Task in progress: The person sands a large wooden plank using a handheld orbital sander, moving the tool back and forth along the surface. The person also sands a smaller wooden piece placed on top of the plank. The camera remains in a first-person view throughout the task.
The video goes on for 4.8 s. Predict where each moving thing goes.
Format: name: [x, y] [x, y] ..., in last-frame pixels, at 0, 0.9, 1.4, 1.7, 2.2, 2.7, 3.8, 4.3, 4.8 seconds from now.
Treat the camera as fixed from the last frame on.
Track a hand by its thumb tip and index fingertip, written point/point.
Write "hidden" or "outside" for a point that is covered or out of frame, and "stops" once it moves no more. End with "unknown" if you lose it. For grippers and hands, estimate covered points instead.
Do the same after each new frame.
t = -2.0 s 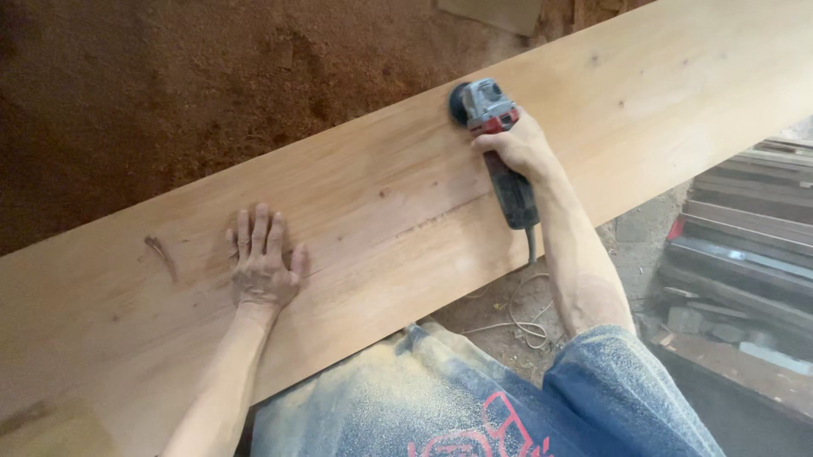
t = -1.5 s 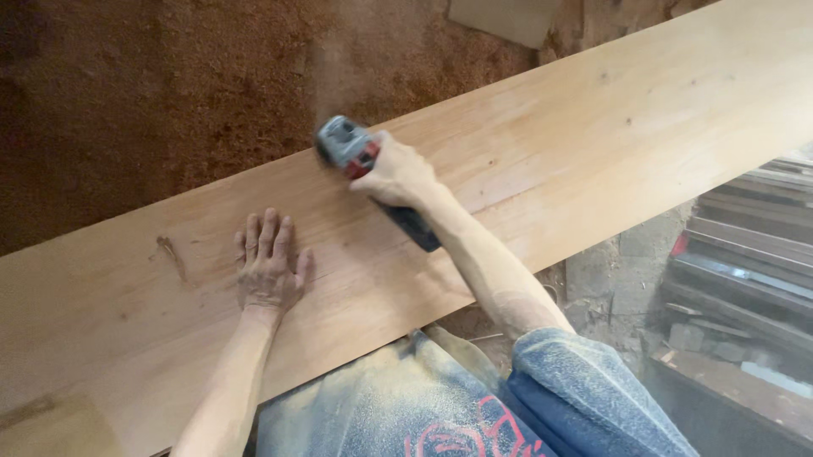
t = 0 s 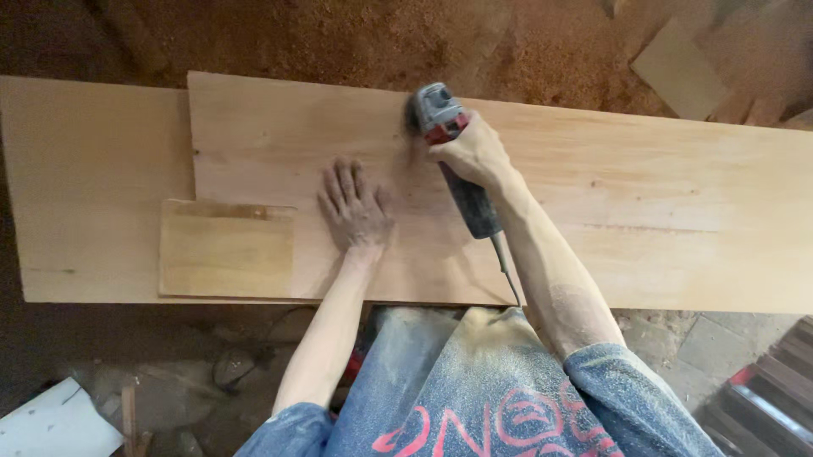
corded grey and red power sander: [453, 152] [533, 204] [683, 234] [600, 252] [596, 257] [515, 194] [570, 149] [390, 164] [419, 207]
left hand: [382, 192]/[356, 164] [430, 192]/[405, 149] [441, 192]/[418, 143] [444, 187]/[422, 142] [451, 192]/[434, 146] [456, 189]/[441, 139] [464, 186]/[445, 138] [331, 189]/[302, 161] [314, 184]/[277, 159]
right hand: [431, 152]/[454, 122] [516, 210]/[540, 191] [662, 223]/[669, 210] [581, 250]/[609, 236] [579, 238]/[612, 227] [493, 190]/[531, 163] [542, 144]/[565, 123] [367, 172]/[395, 137] [400, 220]/[428, 178]

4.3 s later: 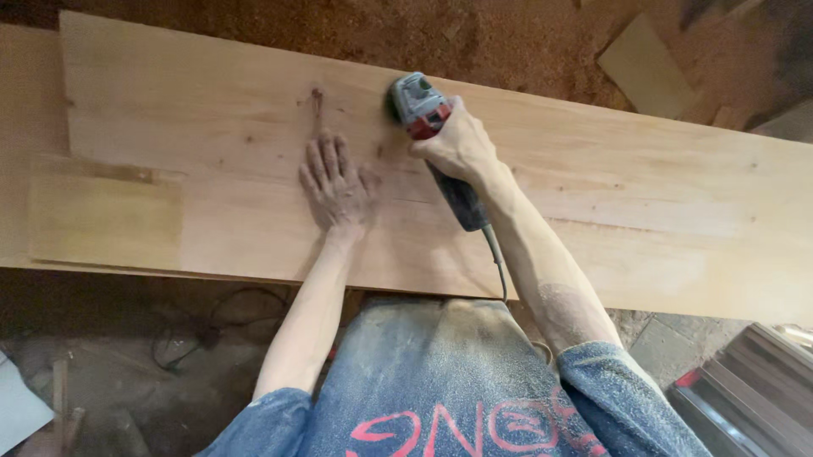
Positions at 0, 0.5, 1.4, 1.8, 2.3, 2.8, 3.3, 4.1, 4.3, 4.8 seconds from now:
corded grey and red power sander: [438, 143] [468, 189] [727, 216] [656, 159] [632, 140] outside [603, 144] [518, 120] [606, 132] [641, 137]
left hand: [366, 168]/[337, 136] [348, 162]/[311, 133] [518, 172]/[500, 121] [515, 170]/[500, 121] [516, 175]/[506, 128] [521, 181]/[511, 131] [516, 189]/[507, 148] [455, 167]/[432, 133] stops
right hand: [417, 150]/[444, 115] [451, 201]/[476, 159] [710, 204]/[733, 190] [642, 152]/[678, 129] [618, 142]/[649, 115] outside [578, 138]/[593, 117] [499, 126]/[527, 94] [588, 125]/[610, 107] [625, 122]/[639, 111]

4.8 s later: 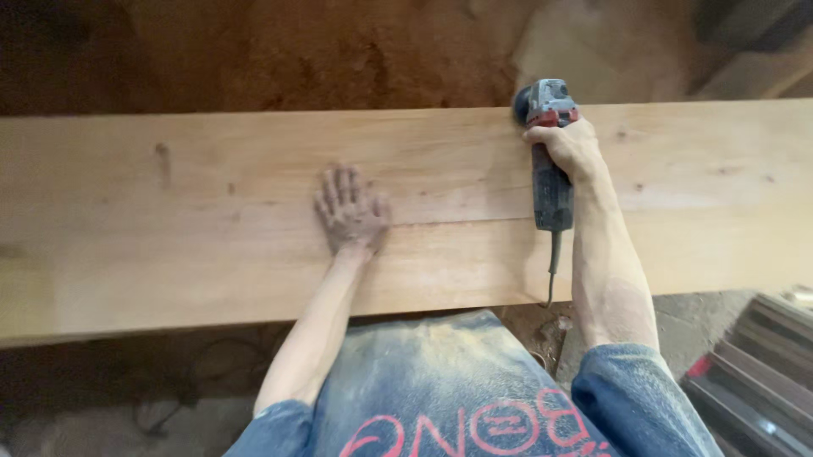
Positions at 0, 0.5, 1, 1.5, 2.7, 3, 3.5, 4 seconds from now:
corded grey and red power sander: [550, 147] [417, 160] [349, 207] [577, 245] [606, 298] [540, 295] [422, 287] [369, 309]
left hand: [383, 199]/[352, 167] [322, 203]/[285, 173] [283, 210]/[251, 187] [375, 216]/[344, 177] [430, 226]/[413, 182] [416, 255]/[398, 214] [306, 275]/[279, 247] [291, 275]/[261, 249]
right hand: [529, 136]/[545, 123] [389, 159]/[409, 138] [329, 210]/[356, 177] [561, 234]/[577, 225] [587, 292]/[607, 278] [518, 296]/[540, 277] [405, 295]/[425, 265] [353, 329]/[375, 281]

